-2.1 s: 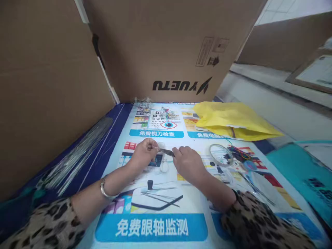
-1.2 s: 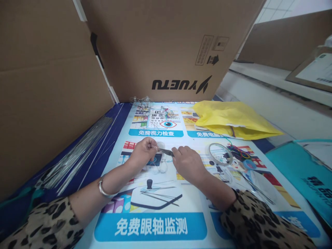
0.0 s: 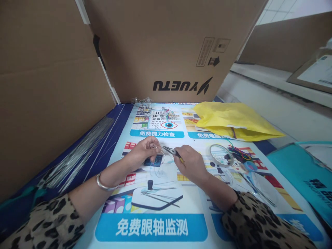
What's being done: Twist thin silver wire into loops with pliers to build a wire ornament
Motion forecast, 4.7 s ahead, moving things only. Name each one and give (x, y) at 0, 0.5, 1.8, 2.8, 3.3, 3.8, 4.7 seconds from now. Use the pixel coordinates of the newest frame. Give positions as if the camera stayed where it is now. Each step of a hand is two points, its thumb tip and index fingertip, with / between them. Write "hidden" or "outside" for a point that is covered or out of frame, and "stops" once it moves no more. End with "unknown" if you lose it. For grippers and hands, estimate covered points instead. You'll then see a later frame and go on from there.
looped silver wire ornament: (159, 158) (157, 158) (157, 159) (163, 153) (162, 155) (163, 153) (166, 154)
left hand: (161, 150)/(159, 147) (161, 148)/(158, 147) (161, 150)/(157, 148) (158, 145)/(159, 147) (154, 145)/(157, 142) (155, 147)/(159, 147) (161, 181)/(169, 180)

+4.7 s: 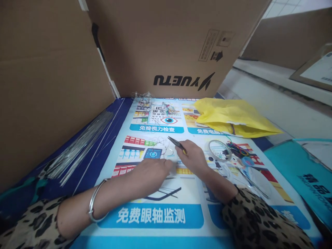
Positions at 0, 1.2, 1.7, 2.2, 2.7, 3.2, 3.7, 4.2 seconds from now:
needle-nose pliers with yellow and black handles: (178, 144) (172, 146) (172, 147) (174, 155) (178, 154) (183, 150) (180, 143) (171, 146)
left hand: (161, 173)/(168, 172) (168, 177)/(166, 176) (167, 179)/(171, 176) (165, 174)/(166, 174) (167, 168)/(163, 169) (169, 176)/(167, 173) (153, 152)/(155, 156) (156, 149)/(157, 152)
right hand: (178, 147)/(177, 147) (174, 150)/(173, 149) (174, 151)/(173, 151) (177, 164)/(177, 164) (181, 167)/(179, 166) (183, 161)/(183, 162) (179, 149)/(179, 151) (170, 152)/(170, 154)

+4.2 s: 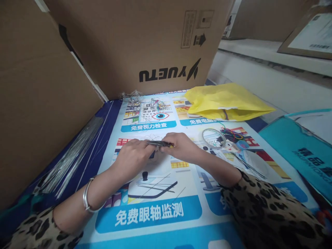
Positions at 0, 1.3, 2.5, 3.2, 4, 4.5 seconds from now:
needle-nose pliers with yellow and black handles: (162, 143) (160, 144) (169, 136) (171, 135) (171, 135) (168, 137)
left hand: (147, 149)/(149, 151) (145, 151)/(150, 154) (157, 148)/(155, 146) (159, 146)/(156, 147) (159, 144)/(157, 146) (155, 143)/(155, 147)
right hand: (161, 149)/(162, 151) (163, 149)/(164, 151) (160, 144)/(163, 144) (160, 143)/(163, 143) (159, 143)/(162, 144) (157, 147)/(160, 147)

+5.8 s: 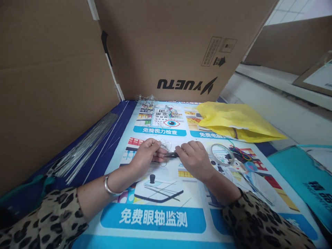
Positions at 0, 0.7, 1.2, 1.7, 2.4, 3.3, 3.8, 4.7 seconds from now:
needle-nose pliers with yellow and black handles: (173, 154) (174, 154) (174, 155) (178, 159) (175, 154) (169, 159) (169, 159) (172, 162)
left hand: (163, 142)/(160, 147) (162, 141)/(159, 147) (162, 140)/(160, 145) (166, 147)/(166, 151) (163, 143)/(159, 148) (165, 148)/(161, 154) (165, 147)/(160, 154) (167, 154)/(164, 160)
right hand: (180, 152)/(178, 150) (180, 151)/(178, 149) (182, 154)/(180, 156) (180, 162)/(182, 164) (182, 152)/(179, 151) (177, 155)/(174, 152) (177, 155)/(175, 152) (172, 165)/(174, 166)

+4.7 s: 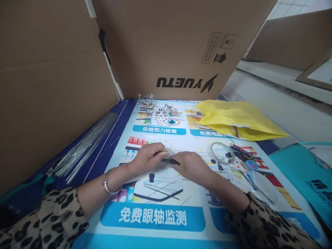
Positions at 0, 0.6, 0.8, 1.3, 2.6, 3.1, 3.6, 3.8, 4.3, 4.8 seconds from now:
needle-nose pliers with yellow and black handles: (172, 161) (175, 154) (176, 151) (178, 144) (179, 146) stops
looped silver wire ornament: (168, 151) (165, 151) (165, 151) (163, 147) (167, 152) (165, 154) stops
left hand: (166, 153)/(163, 159) (163, 145)/(162, 149) (162, 144)/(163, 148) (157, 139)/(157, 136) (159, 143)/(156, 144) (159, 144)/(157, 144) (162, 145)/(162, 142) (161, 147)/(163, 142) (158, 148)/(162, 143) (164, 147)/(164, 145)
right hand: (171, 164)/(173, 165) (174, 157)/(177, 158) (175, 154)/(178, 156) (180, 147)/(180, 146) (186, 147)/(183, 146) (181, 150)/(179, 148) stops

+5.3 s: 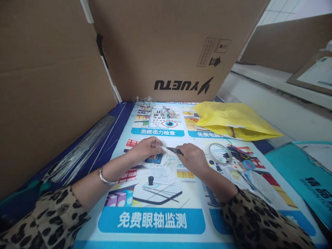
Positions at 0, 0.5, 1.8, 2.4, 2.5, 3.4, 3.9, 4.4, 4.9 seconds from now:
left hand: (164, 151)/(162, 147) (164, 151)/(162, 147) (161, 143)/(163, 147) (161, 143)/(164, 147) (161, 143)/(164, 147) (160, 142)/(165, 145) (164, 149)/(166, 145) (166, 151)/(165, 152) (166, 151)/(165, 154)

